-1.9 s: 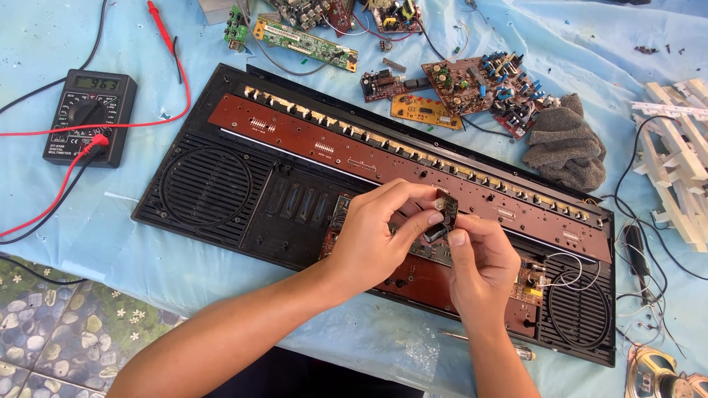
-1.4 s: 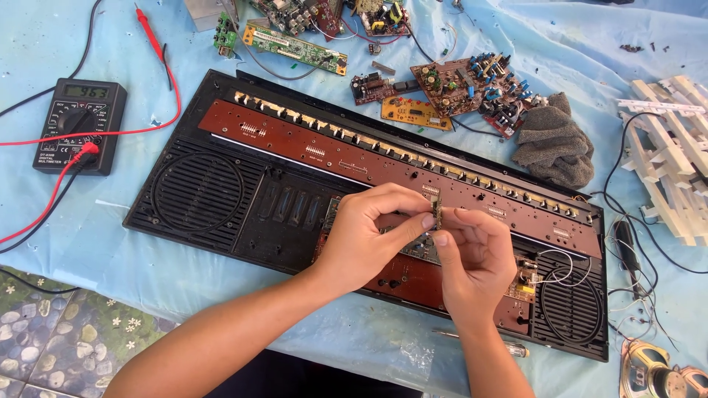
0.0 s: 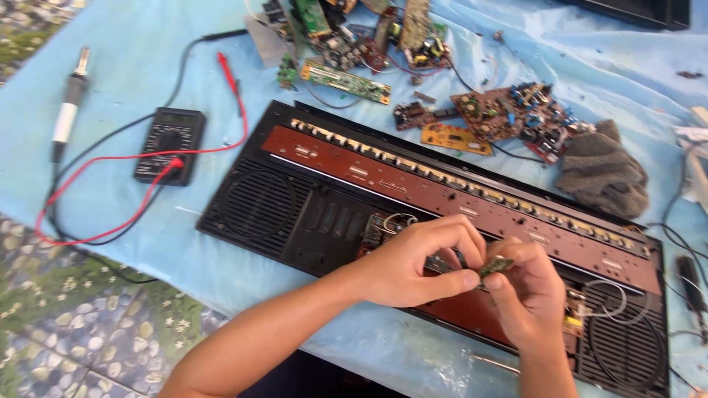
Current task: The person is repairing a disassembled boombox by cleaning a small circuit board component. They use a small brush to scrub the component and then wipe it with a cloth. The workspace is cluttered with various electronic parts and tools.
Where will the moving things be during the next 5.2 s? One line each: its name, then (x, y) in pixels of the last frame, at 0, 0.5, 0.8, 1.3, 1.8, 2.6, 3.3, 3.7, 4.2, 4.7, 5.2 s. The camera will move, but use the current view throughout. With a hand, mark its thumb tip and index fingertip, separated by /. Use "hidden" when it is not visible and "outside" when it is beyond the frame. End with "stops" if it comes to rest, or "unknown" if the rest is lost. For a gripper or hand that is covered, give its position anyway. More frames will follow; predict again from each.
small circuit board with black capacitor: (494, 268) (480, 265) (501, 256) (506, 253) (488, 257) (498, 367) outside outside outside outside outside
left hand: (471, 283)/(473, 273) (455, 275)/(449, 270) (476, 274)/(473, 266) (480, 276)/(482, 268) (469, 280)/(473, 268) outside/(479, 397) outside outside outside outside outside
right hand: (487, 278)/(499, 263) (474, 270)/(491, 259) (496, 270)/(513, 265) (512, 301)/(509, 263) (482, 283)/(494, 267) (503, 385)/(526, 385) outside outside outside outside outside

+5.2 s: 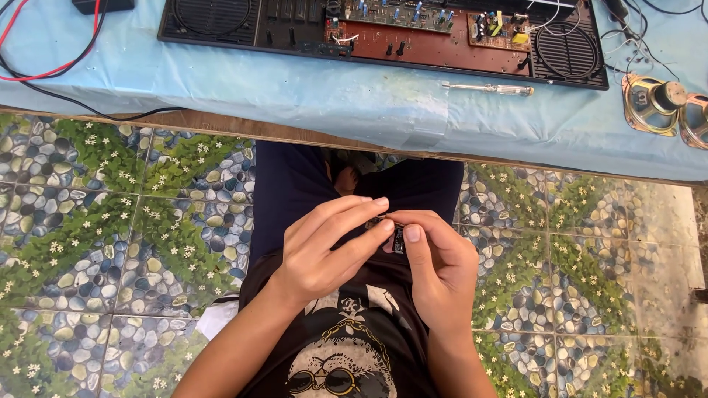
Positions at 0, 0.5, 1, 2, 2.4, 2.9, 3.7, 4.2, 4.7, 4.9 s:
small circuit board with black capacitor: (395, 234) (392, 221) (391, 255) (430, 277) (432, 283) (419, 280) (427, 243) (429, 281) (422, 281) (419, 276)
left hand: (385, 229)/(389, 221) (378, 218)/(378, 210) (378, 245)/(376, 239) (404, 286)/(412, 270) (382, 289)/(394, 272) (395, 282)/(395, 263) (402, 237)/(400, 225) (420, 270)/(421, 266) (412, 269)/(407, 270) (403, 263)/(401, 264)
right hand: (407, 229)/(389, 221) (398, 230)/(385, 209) (381, 264)/(389, 234) (408, 298)/(434, 255) (422, 309)/(444, 263) (403, 302)/(428, 257) (411, 256)/(416, 231) (420, 270)/(437, 264) (417, 282)/(432, 270) (415, 273)/(424, 263)

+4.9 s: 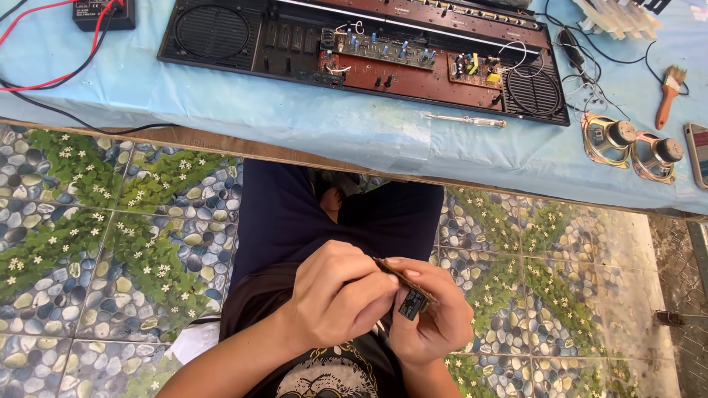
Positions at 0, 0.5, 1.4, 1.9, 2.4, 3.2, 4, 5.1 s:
small circuit board with black capacitor: (407, 287) (408, 287) (400, 283) (405, 268) (406, 265) (428, 274) (423, 285) (424, 306)
left hand: (393, 275)/(392, 275) (390, 276)/(399, 258) (389, 281)/(387, 267) (389, 270)/(394, 255) (393, 264)/(400, 260) (411, 277)/(422, 255) (403, 290)/(420, 267) (414, 295)/(420, 292)
right hand: (402, 285)/(411, 276) (395, 282)/(404, 268) (389, 280)/(401, 269) (393, 271)/(410, 253) (393, 279)/(414, 252) (403, 275)/(419, 259) (405, 290)/(409, 268) (418, 311)/(418, 278)

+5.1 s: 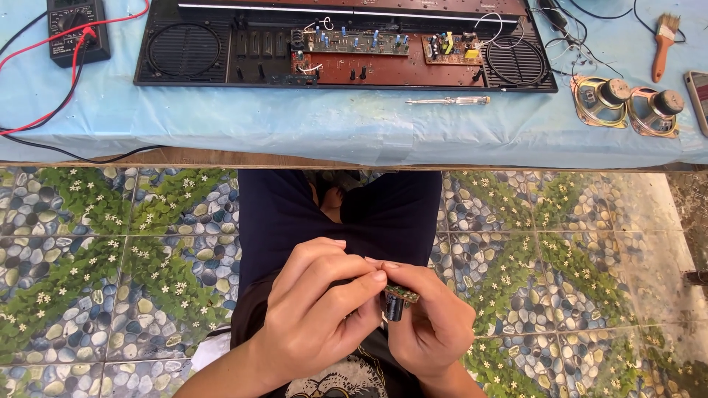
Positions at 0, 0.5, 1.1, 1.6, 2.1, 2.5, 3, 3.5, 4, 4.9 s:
small circuit board with black capacitor: (396, 295) (398, 293) (393, 287) (392, 287) (402, 286) (426, 249) (429, 267) (423, 256) (423, 270) (420, 252)
left hand: (382, 285)/(381, 281) (376, 286)/(384, 274) (379, 276)/(376, 274) (378, 277)/(377, 277) (394, 279)/(392, 290) (401, 263)/(413, 253) (410, 268)/(403, 253) (402, 248)/(414, 243) (410, 264)/(405, 258) (393, 268)/(406, 254)
right hand: (398, 301)/(390, 268) (388, 300)/(386, 273) (388, 308)/(387, 269) (388, 302)/(390, 266) (396, 292)/(399, 268) (424, 266)/(425, 245) (423, 273)/(420, 252) (413, 268)/(420, 245) (410, 275)/(415, 255) (413, 264)/(419, 239)

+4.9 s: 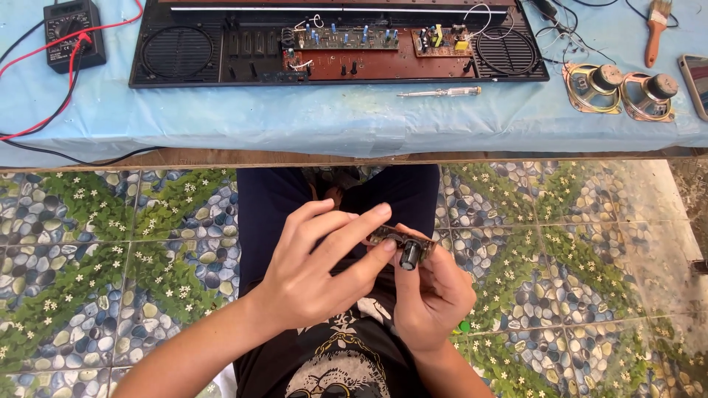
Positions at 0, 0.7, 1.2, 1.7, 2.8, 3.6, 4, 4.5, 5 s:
small circuit board with black capacitor: (404, 243) (410, 260) (407, 239) (410, 241) (421, 254) (421, 266) (428, 254) (423, 248) (423, 249)
left hand: (378, 259)/(388, 244) (387, 259)/(386, 242) (387, 244)/(392, 226) (391, 233)/(391, 226) (402, 252)/(412, 230) (410, 267)/(410, 253) (410, 247)/(420, 229) (400, 239)/(410, 228) (407, 237)/(412, 224)
right hand: (399, 255)/(404, 231) (401, 265)/(406, 241) (401, 252)/(410, 227) (408, 251)/(415, 225) (406, 259)/(418, 229) (412, 277)/(419, 246) (414, 263)/(424, 237) (406, 261)/(408, 230) (406, 261)/(405, 239)

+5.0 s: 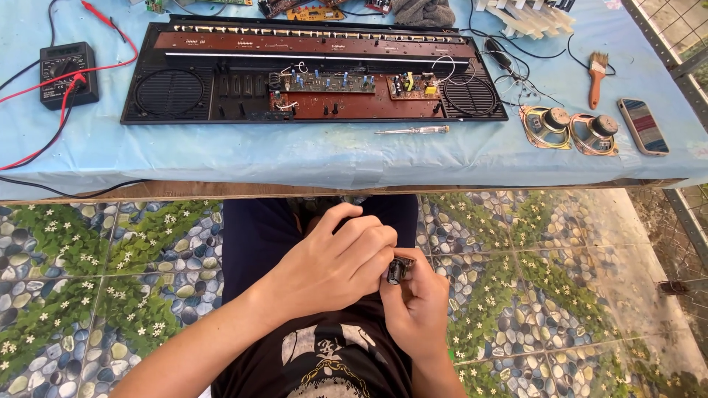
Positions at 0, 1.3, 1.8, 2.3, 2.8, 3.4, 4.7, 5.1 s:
small circuit board with black capacitor: (398, 268) (411, 275) (419, 281) (420, 280) (420, 277) (388, 257) (396, 251) (400, 246)
left hand: (383, 257)/(386, 244) (394, 266)/(391, 261) (398, 274)/(410, 252) (399, 270)/(409, 256) (400, 269)/(415, 254) (377, 257)/(378, 244) (380, 264)/(387, 252) (371, 246)/(381, 235)
right hand: (384, 281)/(382, 260) (398, 274)/(406, 257) (402, 282)/(412, 260) (400, 280)/(416, 257) (400, 278)/(417, 254) (378, 269)/(389, 250) (387, 264)/(394, 245) (388, 265)/(392, 236)

